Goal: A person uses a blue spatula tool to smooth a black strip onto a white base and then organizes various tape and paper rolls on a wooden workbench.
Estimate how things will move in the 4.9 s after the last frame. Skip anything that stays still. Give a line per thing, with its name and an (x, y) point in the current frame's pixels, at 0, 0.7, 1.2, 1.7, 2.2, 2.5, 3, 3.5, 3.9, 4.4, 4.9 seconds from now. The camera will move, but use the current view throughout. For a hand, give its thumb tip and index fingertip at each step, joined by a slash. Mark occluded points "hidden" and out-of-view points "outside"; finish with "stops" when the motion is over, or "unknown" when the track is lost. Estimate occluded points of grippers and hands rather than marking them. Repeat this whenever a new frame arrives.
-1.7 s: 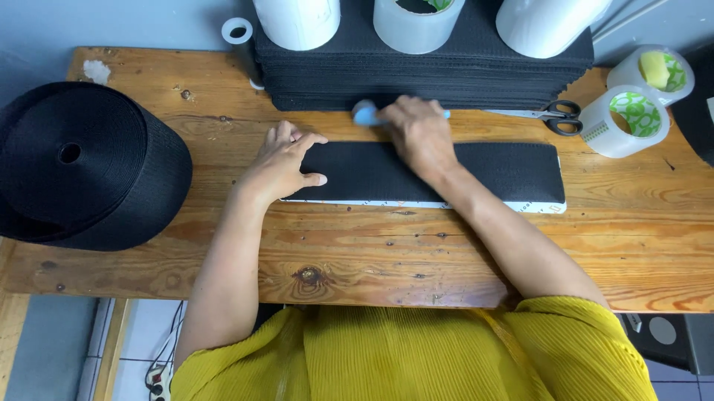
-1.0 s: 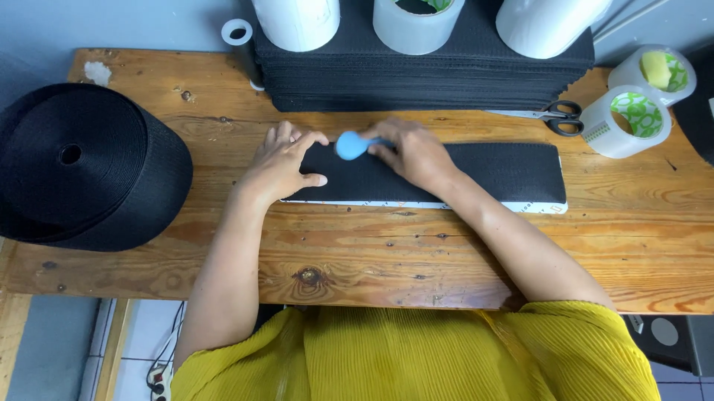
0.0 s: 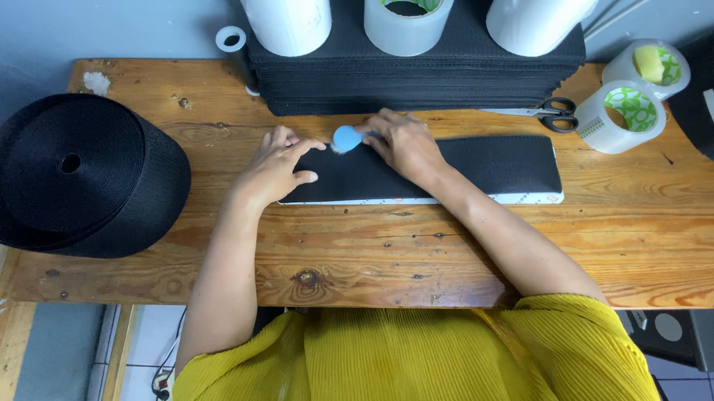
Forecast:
light blue spatula-like brush: (360, 137) (348, 181) (341, 196) (351, 167) (343, 184) (351, 171) (348, 196) (354, 159) (329, 172) (325, 179) (332, 203)
left hand: (313, 179)/(319, 149) (309, 176)/(320, 148) (308, 178)/(318, 150) (302, 173)/(318, 152) (302, 173)/(319, 151) (301, 172)/(320, 152) (302, 172)/(320, 151) (302, 172)/(319, 153) (299, 166)/(317, 153) stops
right hand: (366, 139)/(367, 137) (347, 180)/(346, 182) (337, 193)/(334, 190) (350, 174)/(348, 167) (344, 188)/(342, 185) (351, 171)/(344, 170) (341, 193)/(337, 193) (353, 161)/(349, 156) (340, 178)/(327, 169) (336, 190)/(320, 184) (340, 215)/(329, 204)

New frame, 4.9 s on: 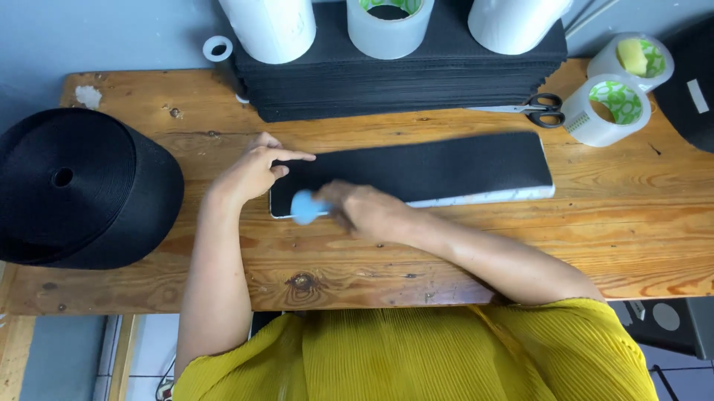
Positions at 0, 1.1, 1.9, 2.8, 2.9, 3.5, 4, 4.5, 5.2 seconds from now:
light blue spatula-like brush: (320, 206) (598, 157) (610, 171) stops
black strip on white base: (412, 174) (394, 176) (398, 175) (404, 212) (405, 214) (406, 211) (407, 210) (406, 209) (406, 221)
white paper roll: (517, 19) (517, 19) outside (521, 97) (514, 116) (527, 118) (548, 113) stops
clear tape roll with green core: (389, 21) (389, 21) (389, 21) (389, 21) (389, 21) (389, 21) (389, 21) (389, 21) (401, 138)
left hand: (288, 172)/(308, 158) (278, 173)/(296, 154) (334, 203)/(343, 144) (337, 248)/(348, 175) (337, 249)/(347, 176) (340, 249)/(349, 177) (342, 248)/(347, 175) (343, 247)/(347, 178) (343, 260)/(347, 184)
right hand: (330, 218)/(319, 207) (598, 163)/(603, 147) (507, 8)/outside (525, 143)/(547, 83) (518, 160)/(526, 107) (533, 160)/(541, 118) (507, 110)/(529, 73) (410, 44)/outside (431, 169)/(427, 144)

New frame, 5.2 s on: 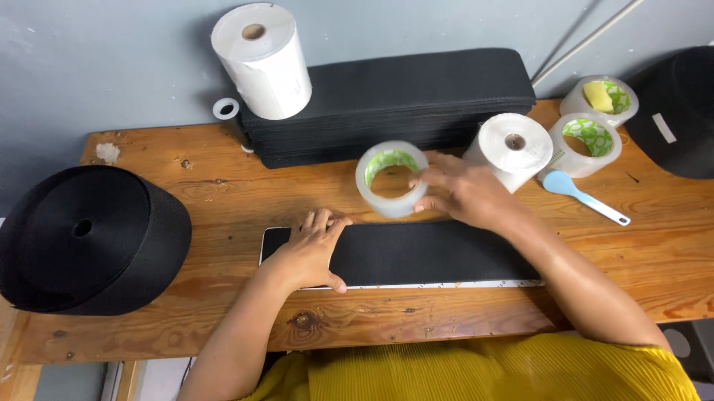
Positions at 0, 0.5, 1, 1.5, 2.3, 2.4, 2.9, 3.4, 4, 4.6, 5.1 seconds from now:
white paper roll: (509, 151) (509, 151) (509, 151) (509, 151) (500, 163) (499, 163) (502, 162) (498, 162) (494, 162) (509, 157) (509, 157)
white paper roll: (262, 61) (262, 61) (262, 61) (262, 61) (266, 57) (265, 57) (259, 63) (272, 157) (287, 175) stops
left hand: (342, 295)/(344, 221) (342, 293)/(347, 222) (345, 294)/(350, 220) (300, 135)/(238, 67) (304, 67)/(248, 40) (303, 67)/(246, 38) (299, 79)/(239, 45) (301, 177)/(250, 156) (317, 191)/(262, 164) (298, 256)/(278, 217) (293, 262)/(275, 222)
right hand: (420, 205)/(415, 182) (415, 208)/(412, 188) (414, 212)/(407, 168) (433, 173)/(431, 161) (486, 144)/(491, 125) (486, 144)/(490, 125) (487, 144)/(491, 124) (483, 143)/(489, 126) (482, 142)/(487, 126) (457, 233)/(451, 208) (460, 258)/(449, 219)

